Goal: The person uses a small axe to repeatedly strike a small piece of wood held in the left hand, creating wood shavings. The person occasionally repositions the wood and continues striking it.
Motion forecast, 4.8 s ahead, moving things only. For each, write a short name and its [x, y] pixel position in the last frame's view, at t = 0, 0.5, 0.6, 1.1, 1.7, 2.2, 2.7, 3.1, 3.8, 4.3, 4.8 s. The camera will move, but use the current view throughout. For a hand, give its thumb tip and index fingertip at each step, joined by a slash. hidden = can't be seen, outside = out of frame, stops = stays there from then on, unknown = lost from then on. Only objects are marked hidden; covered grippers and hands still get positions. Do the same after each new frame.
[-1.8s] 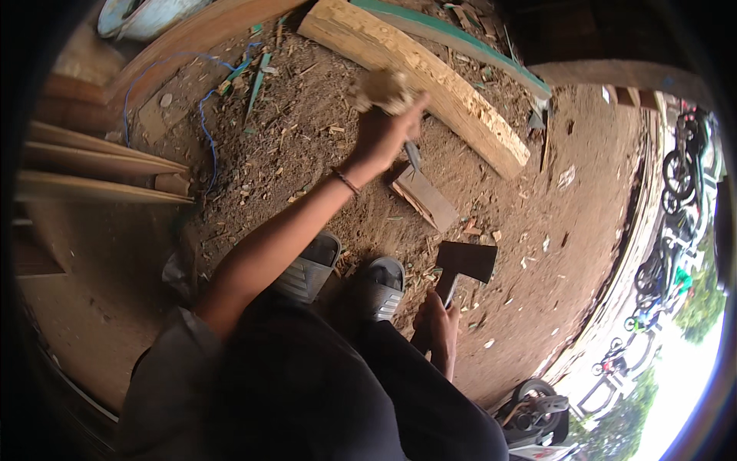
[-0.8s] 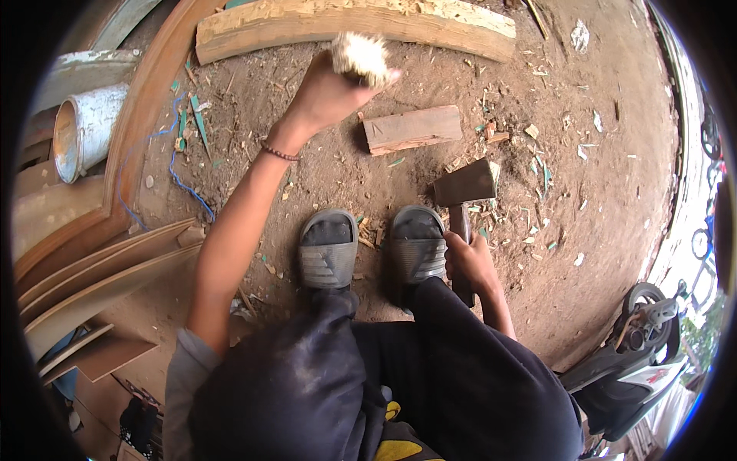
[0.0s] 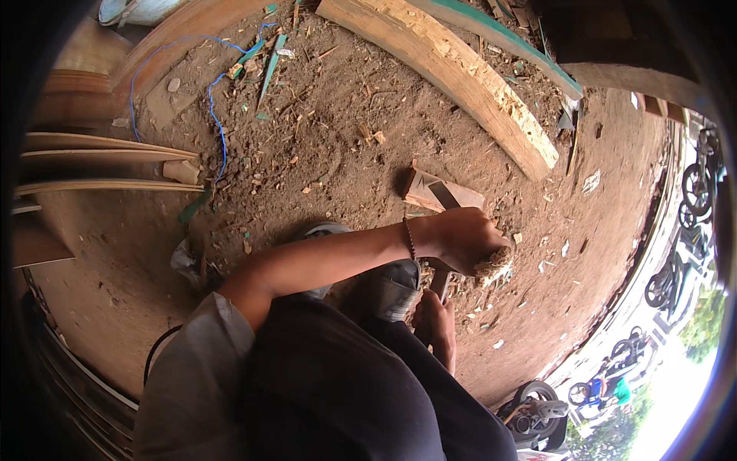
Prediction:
chisel with frayed wooden handle: [468, 230] [462, 229] [461, 227] [462, 228] [463, 223] [470, 217] [469, 217] [470, 214] [443, 137] [428, 172] [458, 240]
small axe: [441, 282] [439, 285] [440, 284] [441, 283] [454, 284] [596, 345] [605, 405] [622, 396] [487, 261] [440, 252] [461, 248]
left hand: [477, 264]/[488, 251] [467, 254]/[493, 246] [467, 253]/[494, 244] [466, 250]/[493, 239] [482, 250]/[493, 231] [473, 243]/[498, 214] [492, 240]/[494, 223] [487, 240]/[494, 222] [479, 150]/[459, 152] [477, 178]/[466, 185] [478, 264]/[482, 249]
right hand: [428, 291]/[427, 303] [427, 292]/[425, 303] [427, 292]/[425, 303] [427, 292]/[424, 304] [444, 293]/[441, 307] [587, 351]/[565, 334] [537, 348]/[527, 349] [576, 367]/[551, 363] [466, 269]/[462, 287] [425, 259]/[419, 275] [434, 271]/[429, 281]

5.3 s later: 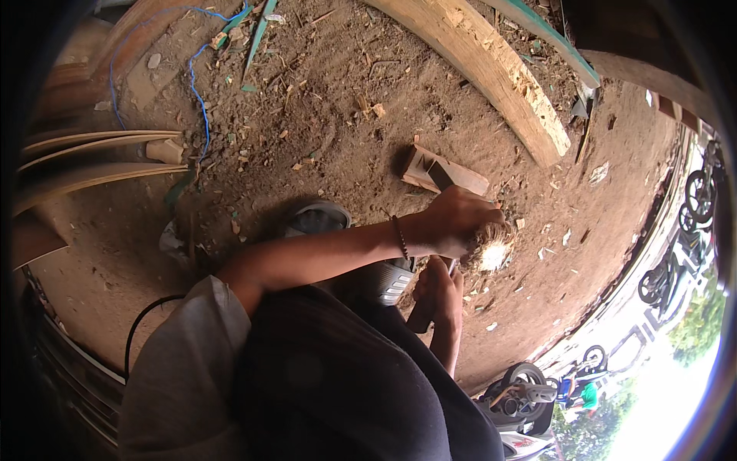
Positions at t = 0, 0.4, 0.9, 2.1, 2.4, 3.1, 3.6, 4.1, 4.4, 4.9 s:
chisel with frayed wooden handle: [468, 214] [469, 212] [469, 210] [476, 205] [475, 201] [474, 198] [480, 266] [439, 153] [460, 121] [461, 138]
small axe: [449, 263] [450, 263] [448, 262] [597, 408] [564, 341] [519, 288] [445, 298] [437, 283] stops
left hand: [478, 242]/[494, 226] [481, 239]/[495, 224] [479, 237]/[500, 222] [493, 226]/[499, 209] [493, 223]/[502, 203] [499, 224]/[502, 208] [478, 291]/[504, 286] [478, 176]/[456, 183] [501, 119]/[472, 127] [495, 154]/[471, 158]
right hand: [429, 264]/[428, 274] [435, 261]/[433, 275] [434, 260]/[433, 276] [508, 338]/[509, 326] [522, 348]/[513, 350] [491, 299]/[486, 313] [436, 290]/[433, 299] [423, 287]/[420, 297] stops

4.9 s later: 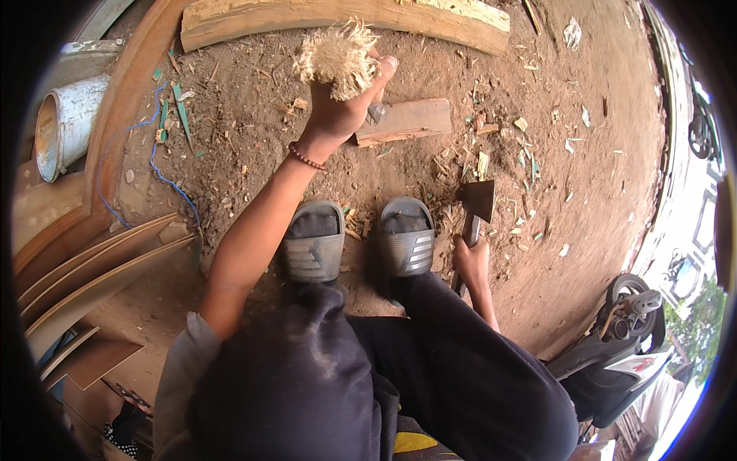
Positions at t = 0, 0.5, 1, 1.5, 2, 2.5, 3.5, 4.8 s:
chisel with frayed wooden handle: [351, 76] [347, 90] [391, 117] [439, 121] [446, 127] [447, 130] [440, 122] [279, 84]
small axe: [471, 227] [472, 225] [477, 223] [573, 196] [563, 202] [558, 215] [691, 320] [498, 206]
left hand: [393, 66]/[380, 86] [393, 80]/[386, 102] [411, 114]/[404, 86] [473, 143]/[459, 120] [476, 154]/[474, 126] [479, 156]/[478, 129] [471, 146]/[467, 122] [278, 43]/[274, 67]
right hand: [458, 236]/[460, 250] [458, 236]/[458, 250] [462, 236]/[463, 249] [558, 209]/[533, 217] [552, 214]/[523, 221] [544, 228]/[522, 232] [602, 265]/[578, 271] [482, 221]/[482, 233]

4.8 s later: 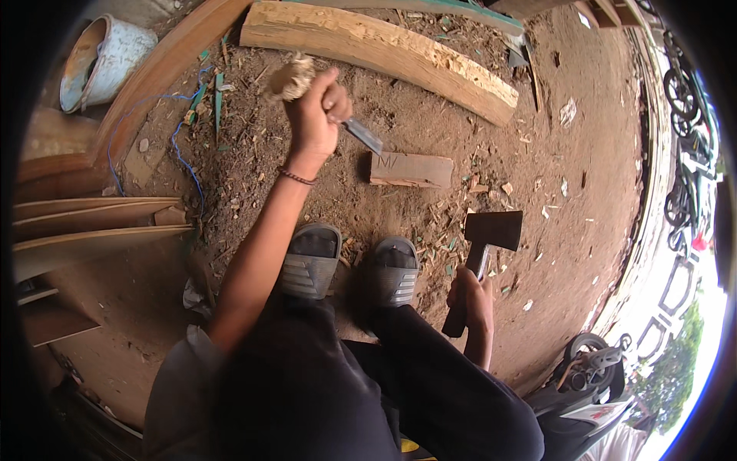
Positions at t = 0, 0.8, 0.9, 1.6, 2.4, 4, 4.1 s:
chisel with frayed wooden handle: [330, 109] [315, 158] [328, 181] [443, 185] [444, 176] stops
left hand: [340, 74]/[331, 94] [324, 128]/[327, 145] [353, 149]/[352, 162] [470, 193]/[464, 172] [474, 184]/[474, 163] [465, 192]/[477, 167] [469, 190]/[476, 166]
right hand: [462, 267]/[461, 277] [415, 198]/[436, 165] [412, 199]/[434, 167] [429, 201]/[442, 181] [424, 198]/[441, 176] [420, 204]/[443, 181] [420, 203]/[444, 181]

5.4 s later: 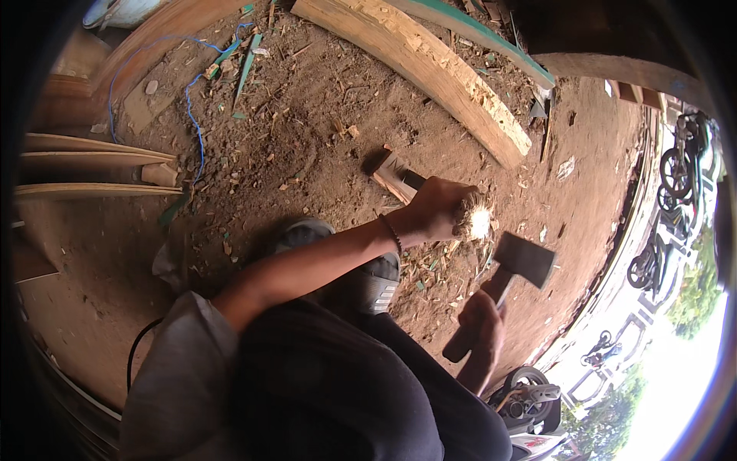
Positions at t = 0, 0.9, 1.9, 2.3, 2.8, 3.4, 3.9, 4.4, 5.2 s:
chisel with frayed wooden handle: [444, 202] [447, 196] [397, 127] [442, 144] [439, 143] [434, 139] [434, 140] stops
small axe: [499, 284] [487, 298] [422, 245] stops
left hand: [475, 222]/[477, 203] [476, 214]/[472, 200] [423, 109]/[420, 105] [485, 157]/[467, 154] [477, 149]/[457, 154] [466, 133]/[448, 146] [466, 133]/[453, 144] [465, 138]/[455, 147] [460, 130]/[448, 142]
right hand: [485, 293]/[484, 293] [485, 286]/[479, 302] [405, 253]/[401, 267] stops

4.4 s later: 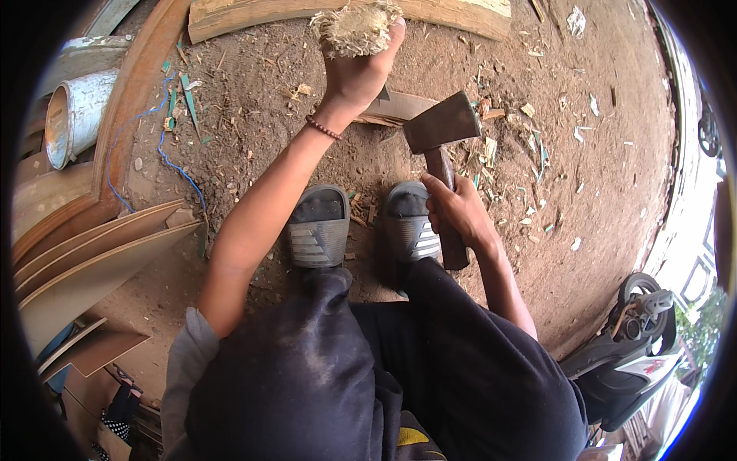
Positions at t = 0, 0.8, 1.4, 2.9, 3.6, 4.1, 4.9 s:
chisel with frayed wooden handle: [364, 50] [356, 51] [357, 50] [392, 59] [302, 48] [298, 67] [450, 163]
small axe: [439, 163] [439, 162] [438, 163] [537, 13] [448, 161] [447, 168] [461, 148]
left hand: [395, 25]/[392, 40] [381, 20]/[379, 40] [381, 19]/[377, 40] [425, 61]/[418, 47] [281, 4]/[276, 34] [291, 20]/[288, 57] [479, 189]/[482, 151]
right hand: [427, 176]/[434, 200] [427, 176]/[434, 200] [427, 176]/[435, 201] [448, 67]/[470, 90] [439, 176]/[448, 190] [436, 180]/[443, 196] [456, 220]/[457, 205]

